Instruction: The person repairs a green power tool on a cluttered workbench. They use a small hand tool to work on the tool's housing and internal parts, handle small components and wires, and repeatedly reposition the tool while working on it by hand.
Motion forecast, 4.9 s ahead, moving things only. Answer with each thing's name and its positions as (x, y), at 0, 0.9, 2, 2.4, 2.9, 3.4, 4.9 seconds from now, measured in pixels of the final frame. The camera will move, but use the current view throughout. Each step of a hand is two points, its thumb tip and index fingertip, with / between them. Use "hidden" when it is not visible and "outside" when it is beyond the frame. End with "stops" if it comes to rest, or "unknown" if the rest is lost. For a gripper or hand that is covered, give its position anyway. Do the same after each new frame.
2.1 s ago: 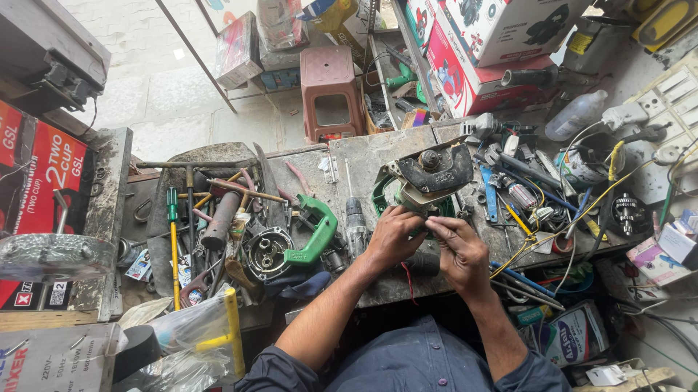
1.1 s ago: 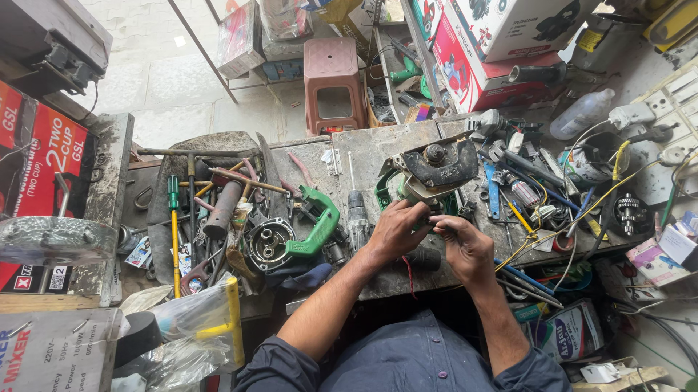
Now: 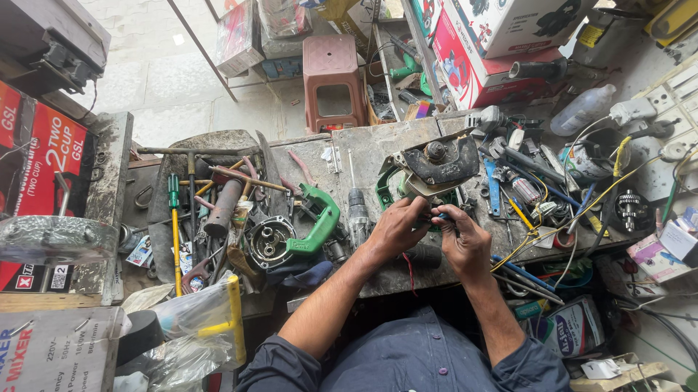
small blue screwdriver: (443, 216) (440, 220) (447, 219) (441, 219) (440, 219) (441, 218) (480, 234)
left hand: (427, 226)/(423, 211) (427, 225)/(423, 208) (425, 224)/(424, 208) (426, 225)/(424, 208) (427, 222)/(424, 205) (430, 223)/(425, 208) (417, 227)/(423, 225)

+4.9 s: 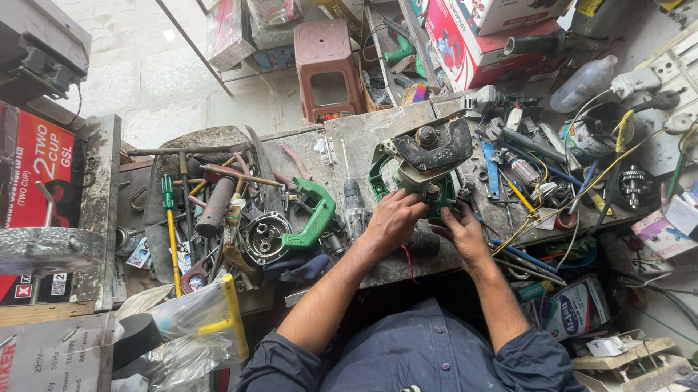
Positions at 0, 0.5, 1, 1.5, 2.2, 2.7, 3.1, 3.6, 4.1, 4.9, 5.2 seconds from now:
left hand: (414, 214)/(420, 212) (417, 215)/(420, 215) (416, 206)/(418, 199) (416, 210)/(420, 202) (424, 214)/(419, 203) (422, 215)/(422, 200) (421, 213)/(422, 199) (419, 213)/(419, 199) (419, 214)/(420, 200) (412, 210)/(413, 196) (414, 230)/(414, 187)
right hand: (445, 209)/(444, 199) (435, 207)/(435, 201) (435, 208)/(434, 198) (431, 207)/(431, 197) (448, 201)/(454, 197) (448, 196)/(455, 193) (450, 193)/(453, 175) (449, 196)/(443, 183) (445, 192)/(455, 178) (438, 207)/(431, 199) (433, 207)/(427, 197)

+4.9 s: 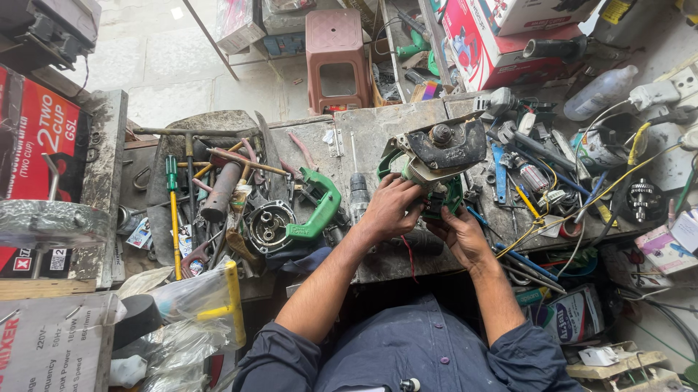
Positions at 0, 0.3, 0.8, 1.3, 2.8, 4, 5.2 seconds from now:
left hand: (419, 209)/(421, 195) (419, 229)/(422, 186) (424, 224)/(422, 191) (430, 215)/(431, 186) (432, 215)/(432, 187) (428, 214)/(436, 187) (434, 215)/(432, 183)

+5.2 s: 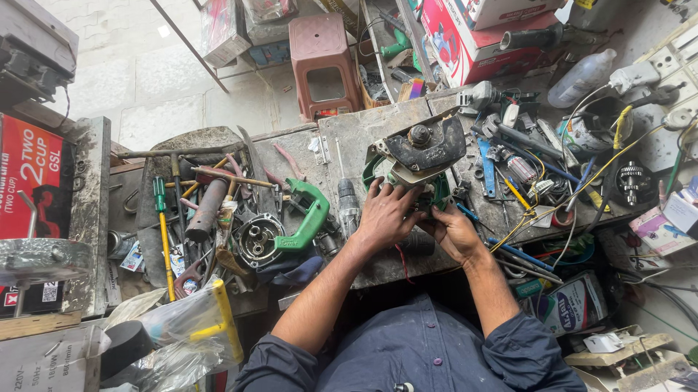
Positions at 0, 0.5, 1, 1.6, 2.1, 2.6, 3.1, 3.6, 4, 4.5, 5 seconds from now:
left hand: (423, 215)/(419, 183) (422, 215)/(420, 188) (424, 220)/(424, 188) (411, 223)/(408, 192) (409, 222)/(414, 205) (403, 221)/(409, 216) (406, 218)/(410, 215) (406, 222)/(415, 213) (406, 221)/(414, 213) (410, 223)/(416, 209) (400, 217)/(408, 189)
right hand: (434, 205)/(423, 194) (435, 206)/(424, 194) (446, 205)/(464, 183) (435, 213)/(426, 187) (436, 209)/(429, 183) (437, 210)/(428, 183) (437, 205)/(448, 194) (442, 222)/(433, 208) (443, 222)/(433, 209) (439, 219)/(435, 208) (431, 222)/(444, 199)

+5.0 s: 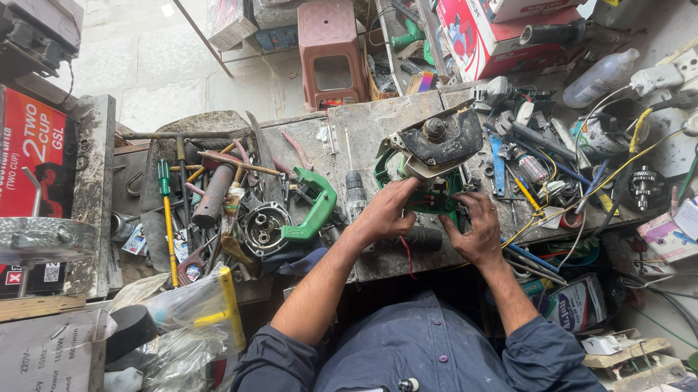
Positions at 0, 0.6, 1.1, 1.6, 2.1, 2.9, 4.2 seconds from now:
green plastic handle cover: (324, 203) (324, 203) (324, 203) (324, 203) (324, 203) (326, 193) (413, 231)
left hand: (409, 212)/(420, 184) (431, 211)/(436, 188) (431, 213)/(438, 194) (429, 211)/(435, 195) (432, 210)/(436, 194) (322, 211)/(313, 181) (383, 249)/(401, 215)
right hand: (440, 218)/(455, 196) (442, 217)/(448, 201) (443, 216)/(446, 205) (445, 208)/(443, 203) (441, 202)/(437, 197) (436, 199)/(431, 193) (456, 186)/(448, 187)

